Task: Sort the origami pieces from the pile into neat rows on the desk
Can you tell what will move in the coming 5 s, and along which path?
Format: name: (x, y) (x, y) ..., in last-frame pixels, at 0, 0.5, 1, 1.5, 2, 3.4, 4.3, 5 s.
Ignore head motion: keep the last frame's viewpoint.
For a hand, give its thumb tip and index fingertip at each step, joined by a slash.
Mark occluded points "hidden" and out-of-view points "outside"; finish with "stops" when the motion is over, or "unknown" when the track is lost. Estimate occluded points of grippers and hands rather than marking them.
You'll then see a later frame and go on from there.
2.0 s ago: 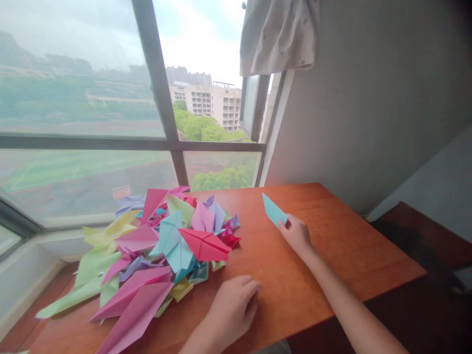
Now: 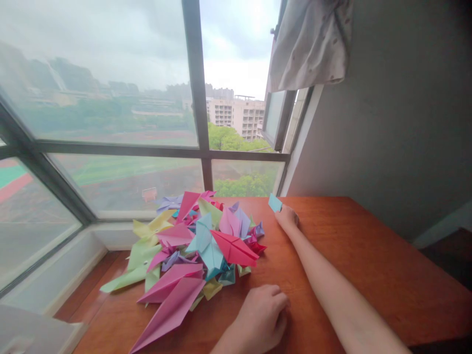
light blue paper airplane: (202, 234) (202, 234) (202, 234) (202, 234) (200, 241) (263, 241) (283, 259) (302, 216)
left hand: (280, 314)/(285, 317) (282, 318)/(286, 318) (281, 318)/(286, 319) (284, 311)/(289, 302) unknown
right hand: (278, 211)/(279, 209) (277, 208)/(279, 207) (257, 248)/(254, 238) (195, 258)/(192, 249) (206, 239)/(200, 234) (293, 235)/(287, 231) (306, 261)/(301, 263) (312, 225)/(312, 227)

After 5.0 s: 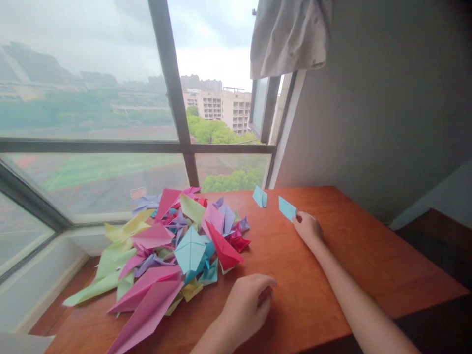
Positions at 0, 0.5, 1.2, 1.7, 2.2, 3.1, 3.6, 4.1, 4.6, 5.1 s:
light blue paper airplane: (288, 208) (277, 197) stops
pink paper airplane: (145, 284) (145, 284) (145, 284) (145, 284) (145, 284) (153, 267) (228, 276) (265, 295) (268, 294) (289, 268)
left hand: (264, 299)/(280, 293) (267, 305)/(278, 306) (267, 306)/(276, 306) (233, 328)/(249, 320) unknown
right hand: (297, 217)/(297, 219) (281, 203)/(283, 202) (283, 210)/(285, 212) (279, 244)/(276, 246) (279, 246)/(275, 247) (278, 247)/(274, 249) (277, 262)/(271, 252) (280, 289)/(273, 295) (269, 298)/(270, 303) (313, 260)/(308, 261)

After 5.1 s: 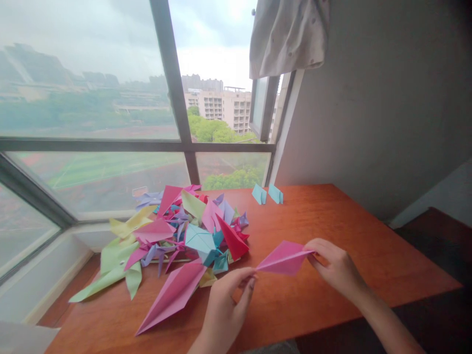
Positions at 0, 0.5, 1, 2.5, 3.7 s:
pink paper airplane: (285, 259) (295, 195) (292, 193) stops
pink paper airplane: (176, 294) (176, 294) (176, 294) (173, 291) (248, 277)
left hand: (252, 282)/(259, 278) (251, 303)/(262, 304) (251, 305)/(260, 305) (155, 308)/(158, 302) (241, 281)/(248, 282)
right hand: (309, 253)/(304, 254) (303, 201)/(303, 202) (296, 200)/(298, 199) (286, 243)/(280, 239) (252, 279)/(250, 281)

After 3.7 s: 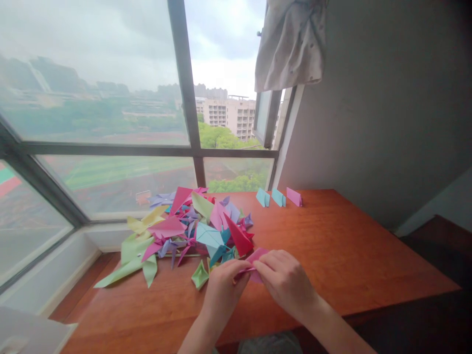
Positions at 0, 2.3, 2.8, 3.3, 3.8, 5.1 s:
pink paper airplane: (254, 265) (309, 195) stops
light blue paper airplane: (209, 237) (209, 237) (209, 237) (206, 237) (230, 231) (262, 269)
right hand: (258, 269)/(256, 272) (318, 201)/(318, 199) (276, 219)/(271, 219) (211, 261)/(208, 258) (247, 226)/(242, 225) (272, 270)/(272, 276)

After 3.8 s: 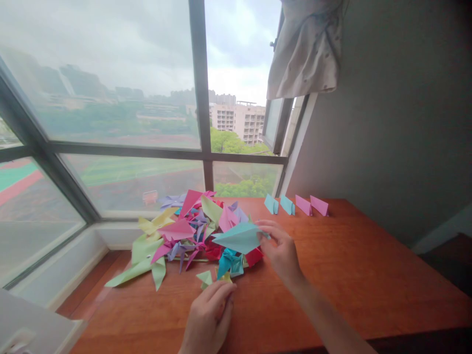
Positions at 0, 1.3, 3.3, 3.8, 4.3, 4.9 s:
light blue paper airplane: (240, 237) (274, 281) (333, 203) stops
red paper airplane: (253, 257) (253, 257) (253, 257) (253, 257) (248, 241) (270, 281)
left hand: (229, 297)/(238, 291) (258, 284)/(261, 285) unknown
right hand: (259, 233)/(254, 232) (284, 281)/(283, 288) (323, 227)/(322, 222) (279, 256)/(276, 249) (261, 241)/(256, 241) (281, 268)/(277, 271)

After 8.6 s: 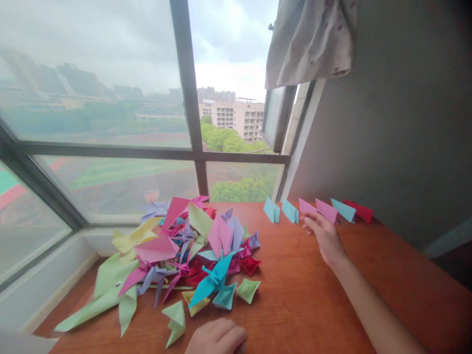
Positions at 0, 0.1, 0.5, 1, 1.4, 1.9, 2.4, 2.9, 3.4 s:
light pink paper airplane: (220, 236) (220, 236) (220, 236) (223, 234) (226, 221) (257, 254) (255, 248) (243, 251) (243, 263)
right hand: (305, 219)/(304, 215) (287, 227)/(284, 222) (271, 243)/(266, 240) (268, 245)/(263, 242) (269, 249)/(262, 243) (267, 259)/(259, 258) (275, 246)/(272, 249) (265, 256)/(261, 258) (247, 257)/(245, 259)

